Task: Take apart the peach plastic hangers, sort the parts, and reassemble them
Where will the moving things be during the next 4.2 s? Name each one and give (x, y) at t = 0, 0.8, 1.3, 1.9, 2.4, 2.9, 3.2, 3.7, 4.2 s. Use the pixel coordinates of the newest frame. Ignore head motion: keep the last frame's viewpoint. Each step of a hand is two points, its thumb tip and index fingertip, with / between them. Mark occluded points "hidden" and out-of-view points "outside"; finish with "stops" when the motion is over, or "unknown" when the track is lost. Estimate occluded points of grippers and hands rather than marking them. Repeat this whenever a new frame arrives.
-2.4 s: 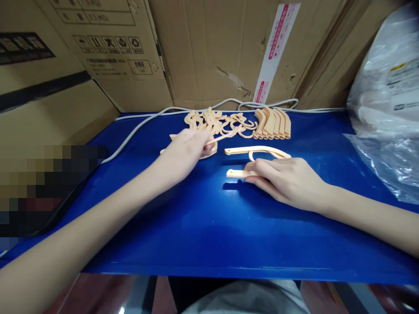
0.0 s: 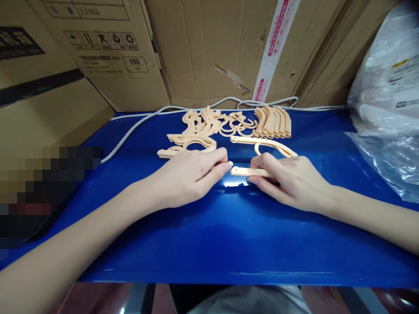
peach S-shaped hanger clip: hidden (223, 170) (223, 173) (228, 175) (227, 176) (226, 178) (222, 179) stops
left hand: (231, 165)/(219, 175) (243, 182)/(219, 181) (236, 180)/(216, 183) (230, 179)/(214, 179) (230, 178)/(214, 178) (232, 180)/(216, 180) (230, 179)/(215, 183) stops
right hand: (251, 177)/(252, 173) (252, 176)/(249, 170) (250, 178)/(249, 174) (249, 181)/(249, 177) (248, 182)/(249, 181) stops

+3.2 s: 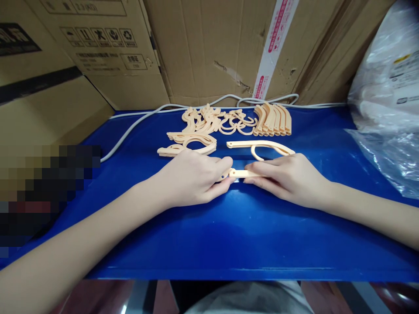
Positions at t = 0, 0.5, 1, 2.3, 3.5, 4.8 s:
peach folding hanger body with hook: (262, 157) (262, 157) (262, 157) (259, 157) (260, 165) (260, 171)
peach S-shaped hanger clip: (223, 176) (223, 177) (222, 178) (224, 176) (223, 187) (234, 181)
left hand: (231, 177)/(216, 181) (230, 178)/(215, 182) (229, 179)/(214, 182) (230, 179)/(216, 184) (221, 192)/(218, 192) (225, 177)/(244, 180)
right hand: (249, 180)/(247, 178) (249, 180)/(248, 179) (248, 181)/(249, 179) (248, 179)/(246, 177) (258, 154)/(251, 157) (257, 156)/(251, 158)

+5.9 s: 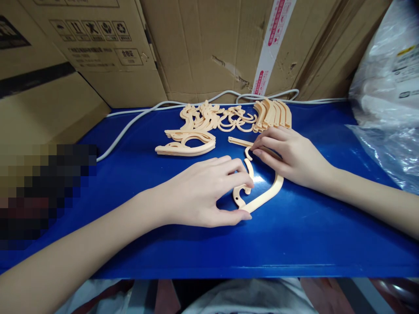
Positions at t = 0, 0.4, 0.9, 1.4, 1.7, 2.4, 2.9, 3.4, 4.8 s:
peach folding hanger body with hook: (260, 169) (260, 168) (258, 168) (256, 166) (254, 170) (228, 195) (221, 183) stops
peach S-shaped hanger clip: (242, 186) (246, 188) (243, 190) (234, 176) (240, 172) (235, 178) (232, 168) stops
left hand: (248, 215)/(250, 192) (245, 214)/(254, 196) (231, 202)/(255, 197) (225, 183)/(234, 189) (227, 172)/(231, 182) (231, 183)/(227, 175) (216, 167)/(220, 168) (216, 166)/(216, 168) (209, 165)/(219, 166)
right hand: (256, 152)/(251, 153) (256, 151)/(252, 152) (255, 152)/(251, 153) (255, 156)/(255, 157) (257, 159)/(254, 161) (260, 183)/(247, 187) (256, 190)/(252, 190) (254, 149)/(247, 148) (189, 113)/(176, 119)

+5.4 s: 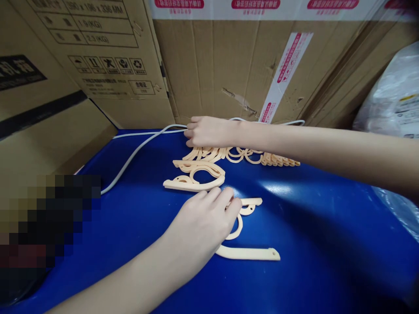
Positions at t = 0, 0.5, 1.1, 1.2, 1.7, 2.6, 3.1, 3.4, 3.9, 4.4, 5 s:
peach folding hanger body with hook: (233, 229) (233, 229) (236, 223) (237, 223) (240, 217) (244, 218) (243, 218) (244, 217) (244, 216) (244, 221) (243, 224)
peach S-shaped hanger clip: (194, 145) (257, 143) (300, 199) (300, 200) (296, 212) (297, 226) (297, 230) (292, 229) (292, 232) (300, 242) (299, 246)
left hand: (221, 211)/(232, 210) (222, 209)/(230, 207) (260, 251)/(252, 242) (259, 247)/(252, 242) (261, 240)/(249, 238) (266, 239)/(253, 241) (268, 241)/(264, 230) (267, 241)/(263, 231) (266, 240)/(261, 232) (268, 248)/(257, 245) (264, 251)/(258, 249)
right hand: (193, 142)/(196, 146) (255, 155)/(246, 148) (335, 208)/(294, 194) (312, 208)/(293, 198) (286, 219)/(301, 231) (284, 232)/(281, 237) (284, 236)/(273, 238) (290, 237)/(275, 229) (291, 235)/(275, 221) (292, 240)/(274, 222) (285, 244)/(275, 229)

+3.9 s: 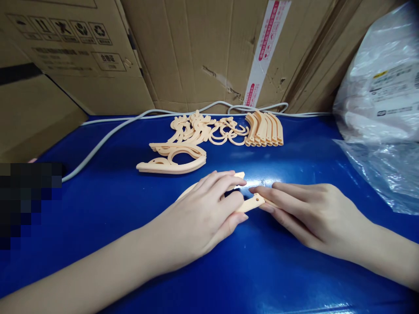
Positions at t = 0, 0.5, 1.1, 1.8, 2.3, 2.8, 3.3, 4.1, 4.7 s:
peach folding hanger body with hook: (223, 194) (222, 198) (221, 201) (223, 205) (232, 225) (228, 211) (228, 214) (228, 213) (229, 206)
peach S-shaped hanger clip: (270, 203) (278, 212) (278, 217) (280, 223) (318, 251) (279, 190) (260, 211) hidden hidden
left hand: (243, 214)/(242, 209) (245, 221)/(236, 222) (241, 225)/(237, 226) (243, 230)/(242, 230) (230, 217)/(240, 207) (227, 207)/(238, 182) (228, 201)/(238, 179) (234, 206)/(240, 187) (234, 209)/(241, 190)
right hand: (269, 206)/(255, 196) (270, 211)/(253, 196) (263, 217)/(255, 203) (261, 224)/(257, 204) (286, 269)/(260, 230) (269, 240)/(253, 194) (268, 253)/(247, 215) (270, 240)/(244, 242) (265, 224)/(244, 227)

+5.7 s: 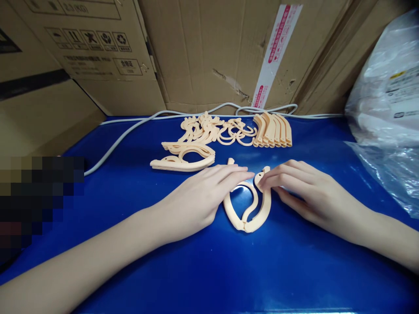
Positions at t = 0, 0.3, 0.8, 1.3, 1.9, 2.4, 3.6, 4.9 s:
peach folding hanger body with hook: (246, 199) (247, 199) (255, 206) (252, 206) (254, 190) (256, 190) (189, 154) (187, 153)
peach S-shaped hanger clip: hidden hidden (239, 184) (235, 194) (236, 178) hidden hidden hidden
peach S-shaped hanger clip: (253, 198) (255, 197) (265, 197) (239, 213) (236, 198) (234, 199) (175, 158) (173, 158)
left hand: (220, 191)/(253, 178) (224, 190)/(250, 174) (230, 196)/(253, 175) (241, 232)/(252, 179) (247, 219)/(252, 164) (245, 219)/(255, 168) (180, 167)/(194, 136) (179, 166)/(191, 136)
right hand: (276, 189)/(264, 191) (274, 191)/(265, 190) (268, 210)/(260, 188) (267, 261)/(244, 198) (273, 187)/(272, 196) (275, 189)/(278, 199) (256, 198)/(238, 180) (256, 197)/(240, 179)

